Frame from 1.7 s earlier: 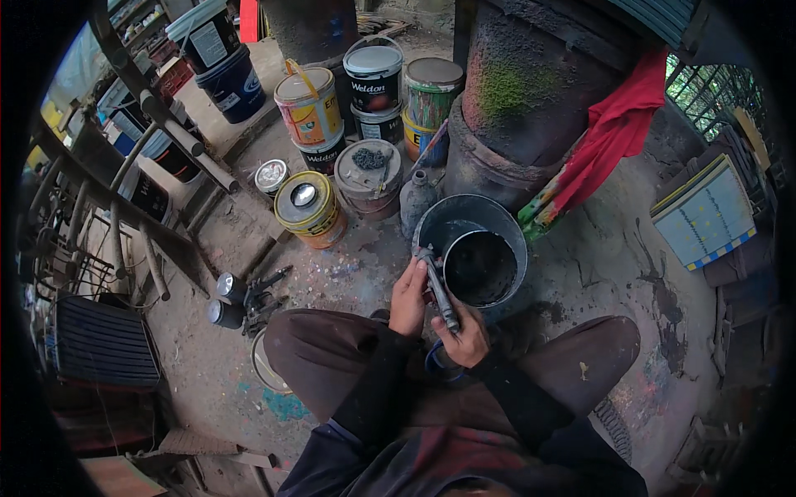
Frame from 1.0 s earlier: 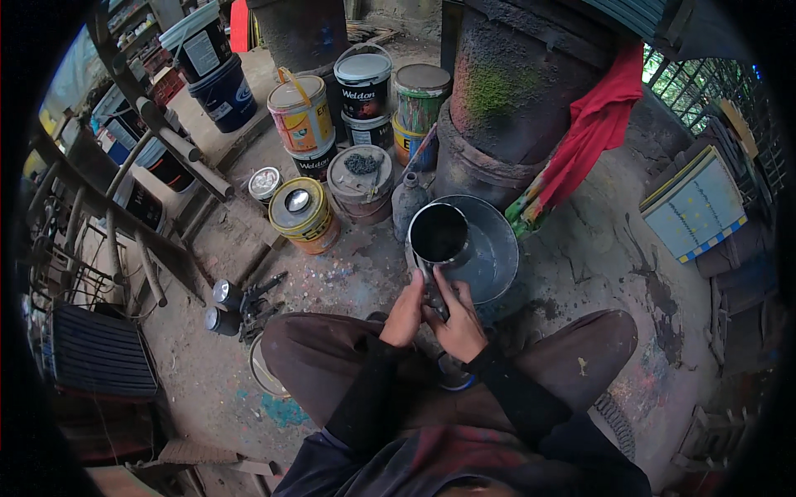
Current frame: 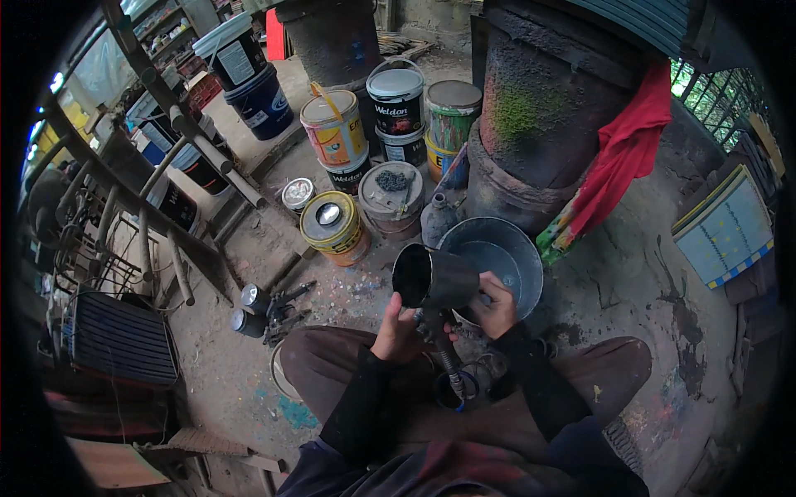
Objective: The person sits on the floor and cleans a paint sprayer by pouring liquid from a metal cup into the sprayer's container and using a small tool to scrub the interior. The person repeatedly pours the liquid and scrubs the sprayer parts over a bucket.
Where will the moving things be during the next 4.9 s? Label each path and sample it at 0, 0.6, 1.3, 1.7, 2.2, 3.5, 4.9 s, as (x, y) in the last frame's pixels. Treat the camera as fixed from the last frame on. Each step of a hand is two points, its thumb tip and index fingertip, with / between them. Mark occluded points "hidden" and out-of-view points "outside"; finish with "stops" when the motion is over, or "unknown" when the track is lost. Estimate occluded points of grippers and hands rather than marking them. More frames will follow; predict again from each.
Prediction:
gray metal paint spray gun: (432, 321) (481, 343) (471, 278) (477, 267) (480, 269) (477, 266) (458, 276)
metal paint cup: (435, 277) (423, 404) (514, 292) (528, 265) (522, 273) (522, 265) (498, 310)
left hand: (392, 292)/(447, 302) (384, 393)/(472, 341) (476, 336)/(468, 260) (483, 293)/(472, 255) (484, 296)/(472, 256) (483, 294)/(470, 254) (465, 300)/(449, 267)
right hand: (466, 299)/(468, 286) (540, 366)/(527, 362) (498, 271)/(495, 278) (504, 267)/(508, 254) (497, 266)/(502, 255) (503, 258)/(501, 251) (481, 269)/(483, 259)

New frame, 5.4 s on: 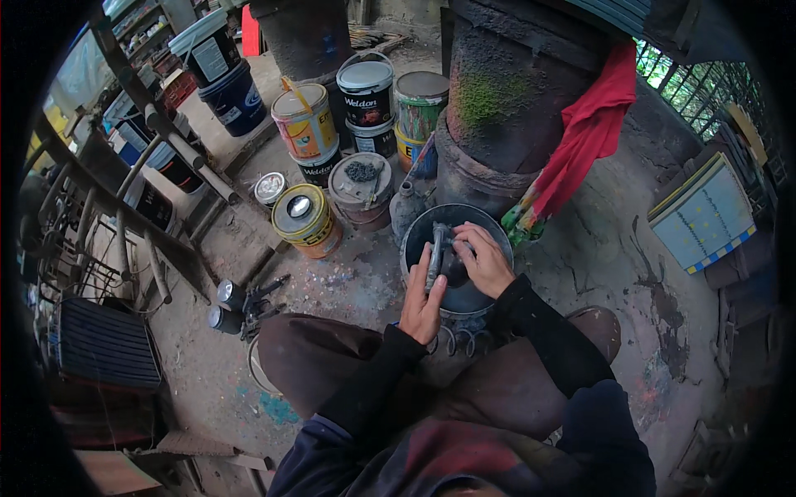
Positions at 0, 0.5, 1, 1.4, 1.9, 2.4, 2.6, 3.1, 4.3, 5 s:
gray metal paint spray gun: (437, 256) (412, 255) (403, 257) (409, 254) (386, 253) (365, 259) (364, 258) (368, 262) (392, 253) (399, 255)
metal paint cup: (456, 266) (471, 271) (484, 258) (494, 274) (517, 266) (524, 290) (533, 280) stops
thin cleaning tool: hidden hidden hidden hidden hidden hidden hidden hidden (541, 149) (494, 228)
left hand: (440, 279)/(425, 247) (393, 264)/(419, 266) (375, 262)/(413, 269) (384, 264)/(417, 270) (369, 261)/(392, 265) (352, 263)/(371, 269) (353, 264)/(371, 270) (357, 269)/(378, 278) (378, 263)/(404, 275) (390, 268)/(411, 278)
right hand: (457, 249)/(460, 239) (470, 257)/(476, 245) (508, 255)/(514, 246) (519, 273)/(527, 268) (552, 259)/(561, 251) (517, 279)/(509, 267) (511, 281)/(499, 272) (524, 167)/(536, 158) (537, 140)/(542, 143) (474, 236)/(475, 222)

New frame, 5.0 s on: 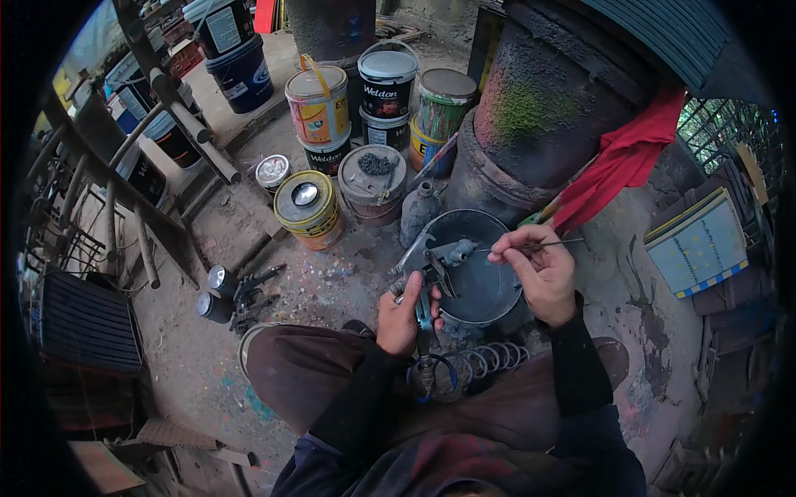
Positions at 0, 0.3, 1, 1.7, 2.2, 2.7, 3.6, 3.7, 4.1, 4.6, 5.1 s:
gray metal paint spray gun: (424, 261) (423, 260) (425, 262) (412, 258) (362, 258) (360, 257) (371, 255) (371, 253) (386, 255) stops
thin cleaning tool: (532, 246) (513, 246) (513, 262) (497, 277) (472, 250) (463, 261) (499, 220) (502, 218) (494, 248) (472, 259) (473, 265)
left hand: (414, 274)/(433, 286) (416, 274)/(434, 283) (418, 278)/(430, 286) (407, 284)/(421, 293) (360, 275)/(376, 280) (361, 274)/(377, 281) (353, 268)/(384, 280) (350, 267)/(386, 282) (367, 268)/(397, 281) (379, 274)/(400, 284) (371, 273)/(396, 284)
right hand: (510, 251)/(514, 237) (497, 252)/(500, 248) (491, 265)/(494, 263) (486, 275)/(501, 274) (467, 248)/(472, 249) (461, 258)/(464, 259) (495, 220)/(499, 220) (498, 219)/(499, 219) (479, 250)/(492, 239) (455, 260)/(458, 252) (453, 266)/(467, 255)

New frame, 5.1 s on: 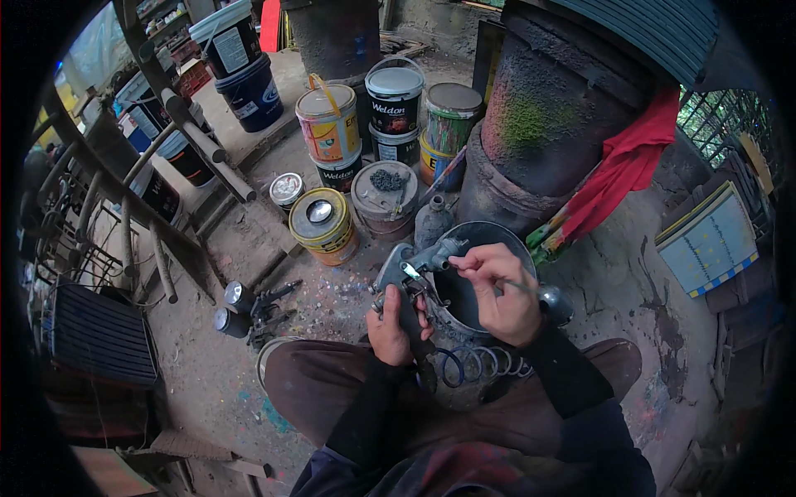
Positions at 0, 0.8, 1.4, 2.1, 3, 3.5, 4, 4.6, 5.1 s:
gray metal paint spray gun: (402, 268) (406, 270) (438, 279) (479, 300) (466, 267) (462, 276) (458, 280) stops
thin cleaning tool: (485, 275) (489, 270) (523, 280) (545, 313) (534, 268) (555, 262) stops
left hand: (388, 285)/(412, 295) (392, 282)/(416, 298) (416, 285)/(441, 306) (469, 300)/(479, 324) (471, 270)/(473, 281) (465, 288)/(465, 292) (462, 291)/(461, 290) (454, 295)/(453, 294) (459, 295)/(458, 297)
right hand: (467, 276)/(479, 265) (474, 272)/(472, 266) (501, 284)/(503, 277) (535, 321)/(536, 311) (534, 268)/(530, 266) (552, 263)/(547, 258) (557, 270)/(550, 264) stops

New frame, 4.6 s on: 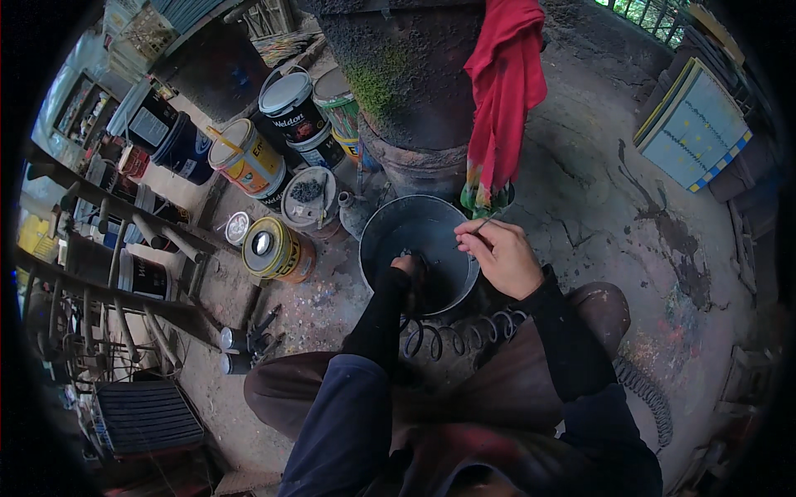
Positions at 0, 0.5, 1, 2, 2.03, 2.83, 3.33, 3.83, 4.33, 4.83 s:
gray metal paint spray gun: (414, 258) (417, 258) (410, 241) (372, 261) (372, 261) (366, 261) stops
thin cleaning tool: (475, 230) (477, 229) (472, 226) (431, 247) (433, 244) (421, 252) (431, 254) (435, 254) (430, 254) (437, 246)
left hand: (420, 271)/(421, 270) (423, 271)/(424, 273) (405, 243)/(413, 252) (375, 278)/(386, 292) (374, 278)/(386, 291) (367, 278)/(382, 295) (371, 279)/(386, 294) (369, 284)/(384, 292) stops
right hand: (470, 236)/(463, 232) (473, 236)/(464, 231) (472, 230)/(471, 223) (430, 252)/(427, 249) (430, 251)/(427, 248) (423, 253)/(421, 251) (416, 255)/(414, 253) stops

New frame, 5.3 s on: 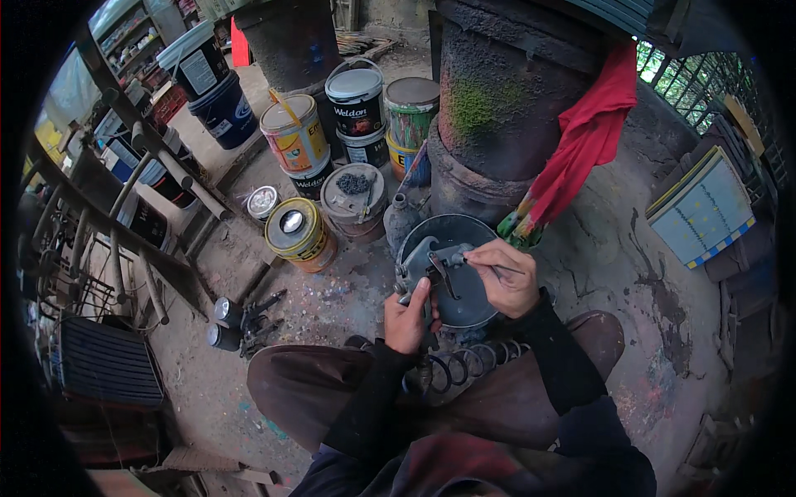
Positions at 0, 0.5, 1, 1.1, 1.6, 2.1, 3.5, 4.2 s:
gray metal paint spray gun: (424, 261) (421, 264) (421, 264) (421, 265) (419, 262) (416, 266) (416, 263) (452, 294)
thin cleaning tool: (490, 263) (489, 265) (501, 262) (498, 266) (487, 265) (492, 259) (494, 257) (457, 265)
left hand: (423, 279)/(433, 297) (421, 282)/(431, 298) (419, 284)/(431, 298) (421, 284)/(431, 299) (421, 284)/(431, 296) (420, 287)/(428, 305) (418, 283)/(424, 297) (437, 323)/(445, 291)
right hand: (475, 264)/(475, 260) (471, 263)/(472, 259) (478, 266)/(479, 260) (477, 265)/(477, 260) (471, 263)/(472, 260) (471, 262)/(472, 258) (476, 262)/(480, 260) (455, 258)/(449, 262)

